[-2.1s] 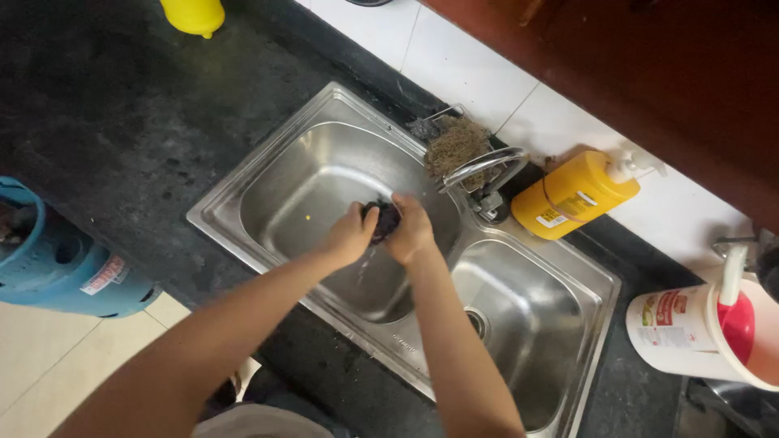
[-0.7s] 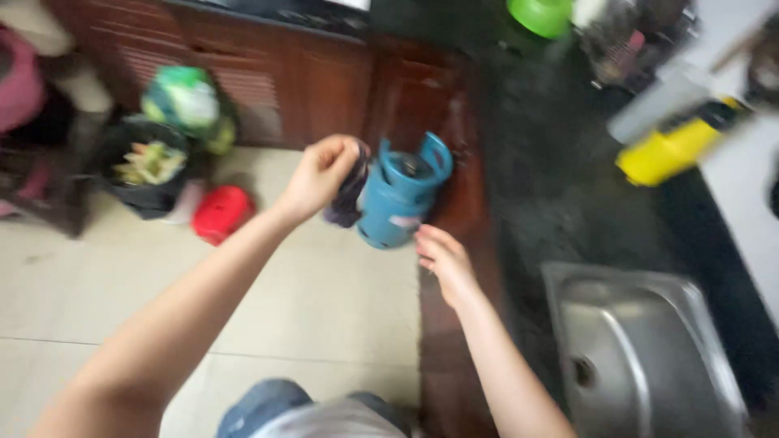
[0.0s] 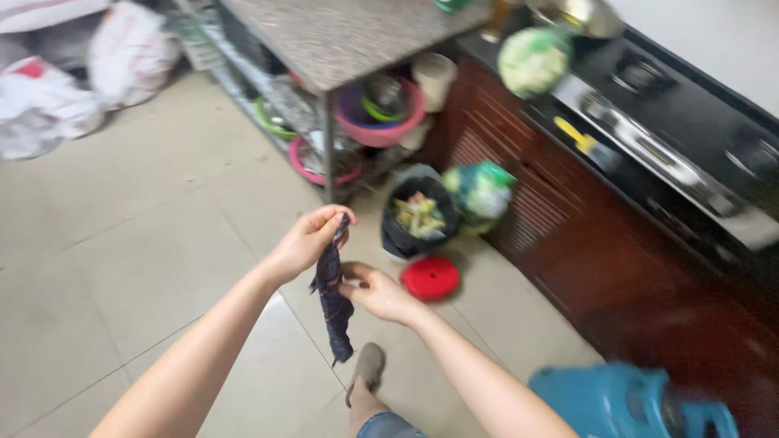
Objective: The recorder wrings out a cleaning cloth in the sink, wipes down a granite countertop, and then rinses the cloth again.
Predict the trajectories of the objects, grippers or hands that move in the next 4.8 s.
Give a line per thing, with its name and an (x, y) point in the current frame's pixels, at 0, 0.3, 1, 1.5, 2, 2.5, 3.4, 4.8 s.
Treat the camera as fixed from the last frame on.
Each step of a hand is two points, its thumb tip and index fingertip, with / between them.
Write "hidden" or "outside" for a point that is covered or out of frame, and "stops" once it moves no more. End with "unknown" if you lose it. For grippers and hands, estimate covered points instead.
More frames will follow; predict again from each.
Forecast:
dark blue striped cloth: (333, 292) (261, 204) outside (296, 5) (322, 62) (304, 40) (351, 44) (337, 23)
left hand: (340, 214)/(357, 221) (238, 154)/(252, 165) outside outside/(271, 1) (321, 35)/(328, 31) (295, 15)/outside (295, 16)/outside (287, 17)/outside
right hand: (337, 290)/(336, 267) (298, 245)/(296, 223) outside (306, 38)/(305, 38) (346, 62)/(368, 58) (287, 36)/(305, 30) (339, 43)/(358, 40) (328, 22)/(338, 17)

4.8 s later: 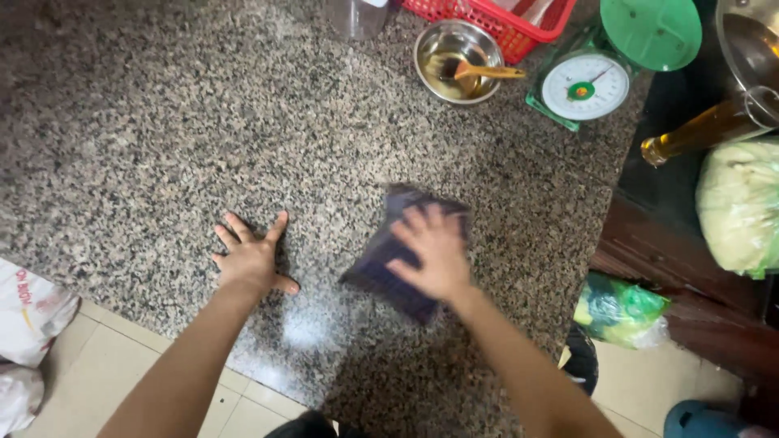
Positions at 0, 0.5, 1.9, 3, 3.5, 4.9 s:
dark blue striped cloth: (408, 252) (329, 138) (422, 254) (427, 387) (169, 248) (338, 104)
left hand: (295, 292)/(284, 213) (293, 301)/(281, 219) (148, 260)/(147, 202) (156, 251)/(152, 197) (136, 240)/(152, 212) (122, 207)/(121, 137)
right hand: (388, 261)/(392, 224) (301, 154)/(309, 111) (397, 246)/(431, 229) (401, 374)/(446, 362) (136, 267)/(147, 218) (307, 96)/(337, 70)

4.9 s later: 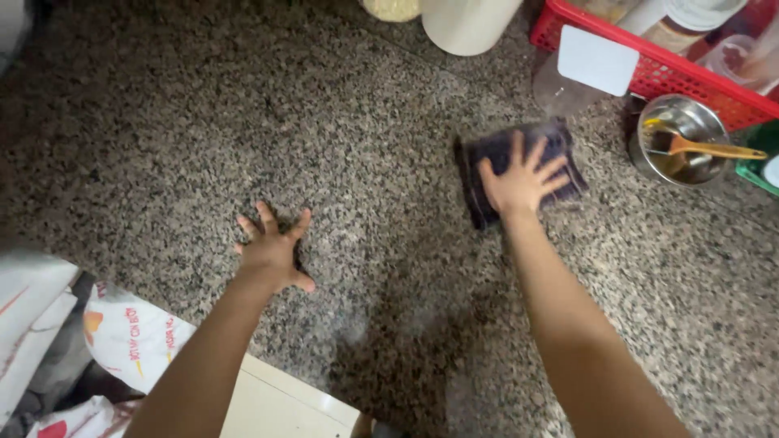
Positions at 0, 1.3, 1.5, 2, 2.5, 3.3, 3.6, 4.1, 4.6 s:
dark blue striped cloth: (517, 173) (310, 281) (443, 385) (227, 281) (367, 311) (391, 164) (355, 67) (94, 8) (324, 122)
left hand: (315, 288)/(308, 212) (214, 291)/(222, 231) (155, 265)/(154, 184) (162, 258)/(153, 185) (87, 215)/(48, 143) (119, 177)/(47, 121) (140, 194)/(74, 127) (96, 191)/(62, 121) (111, 209)/(62, 129)
right hand: (483, 164)/(517, 136) (286, 295)/(300, 259) (427, 362)/(458, 354) (182, 299)/(200, 258) (347, 298)/(383, 288) (369, 150)/(403, 140) (324, 55)/(358, 41) (66, 31)/outside (299, 121)/(328, 101)

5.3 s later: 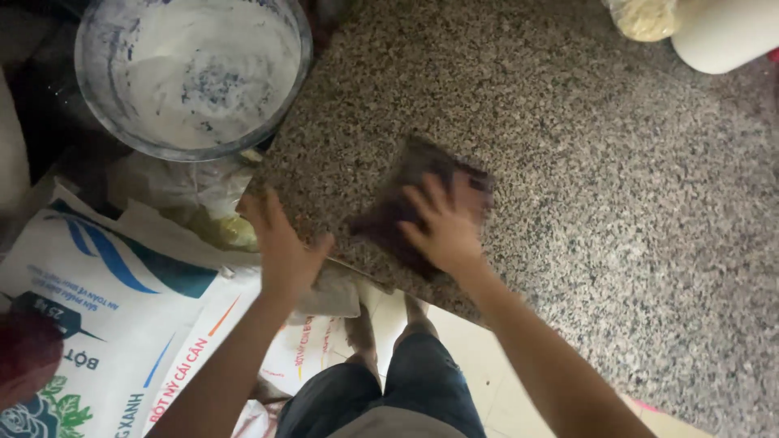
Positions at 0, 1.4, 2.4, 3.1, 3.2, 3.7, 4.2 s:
dark blue striped cloth: (424, 204) (634, 358) (742, 387) outside outside outside outside
left hand: (329, 237)/(268, 188) (585, 333)/(585, 269) (582, 318)/(617, 252) (594, 312)/(629, 245) (592, 312)/(628, 245) (579, 295)/(625, 234) (587, 304)/(628, 243)
right hand: (407, 228)/(407, 190) (587, 332)/(616, 315) (691, 388)/(710, 352) outside outside (750, 337)/outside outside

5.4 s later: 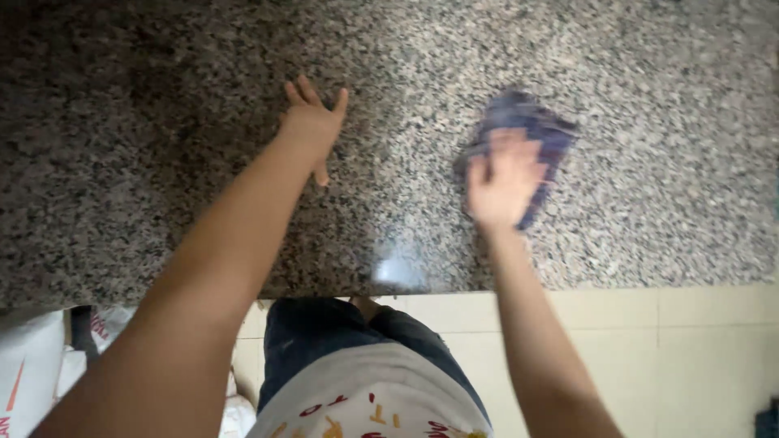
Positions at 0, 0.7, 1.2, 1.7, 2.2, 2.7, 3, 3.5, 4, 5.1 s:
dark blue striped cloth: (517, 156) (523, 150) (487, 211) (464, 69) (506, 192) (429, 13) (400, 28) (540, 63) (622, 222) (706, 112)
left hand: (317, 182)/(342, 90) (314, 183)/(340, 87) (329, 168)/(350, 92) (299, 148)/(338, 79) (322, 183)/(343, 93) (306, 169)/(336, 94) (322, 147)/(334, 98) (302, 178)/(328, 101) (407, 153)/(393, 73) (503, 154)/(490, 85)
right hand: (477, 161)/(506, 133) (479, 145)/(504, 115) (457, 204)/(467, 185) (455, 41)/(468, 13) (498, 187)/(510, 151) outside (373, 23)/outside (528, 50)/(555, 27) (624, 204)/(653, 191) (690, 101)/(718, 79)

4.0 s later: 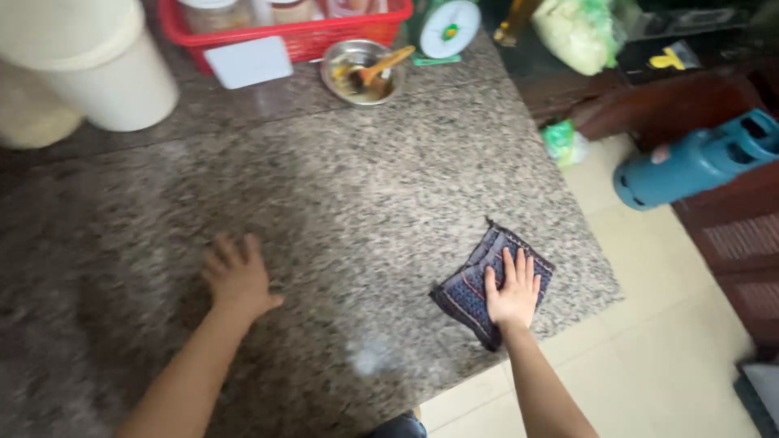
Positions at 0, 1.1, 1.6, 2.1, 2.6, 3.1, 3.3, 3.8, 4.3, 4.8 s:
dark blue striped cloth: (493, 286) (510, 177) (525, 300) (438, 129) (448, 220) (465, 336) (445, 325) (413, 210) (390, 128) (411, 199)
left hand: (284, 301)/(244, 239) (366, 271)/(331, 219) (379, 266)/(337, 218) (380, 280)/(342, 229) (376, 273)/(337, 217) (293, 292)/(237, 240) (266, 303)/(226, 251) (274, 293)/(236, 241) (274, 295)/(247, 243) (288, 291)/(247, 239)
right hand: (486, 271)/(503, 251) (493, 174)/(504, 151) (496, 291)/(530, 266) (415, 116)/(446, 99) (421, 223)/(441, 191) (435, 328)/(466, 304) (421, 307)/(455, 287) (393, 195)/(424, 179) (367, 110)/(399, 95) (389, 198)/(411, 175)

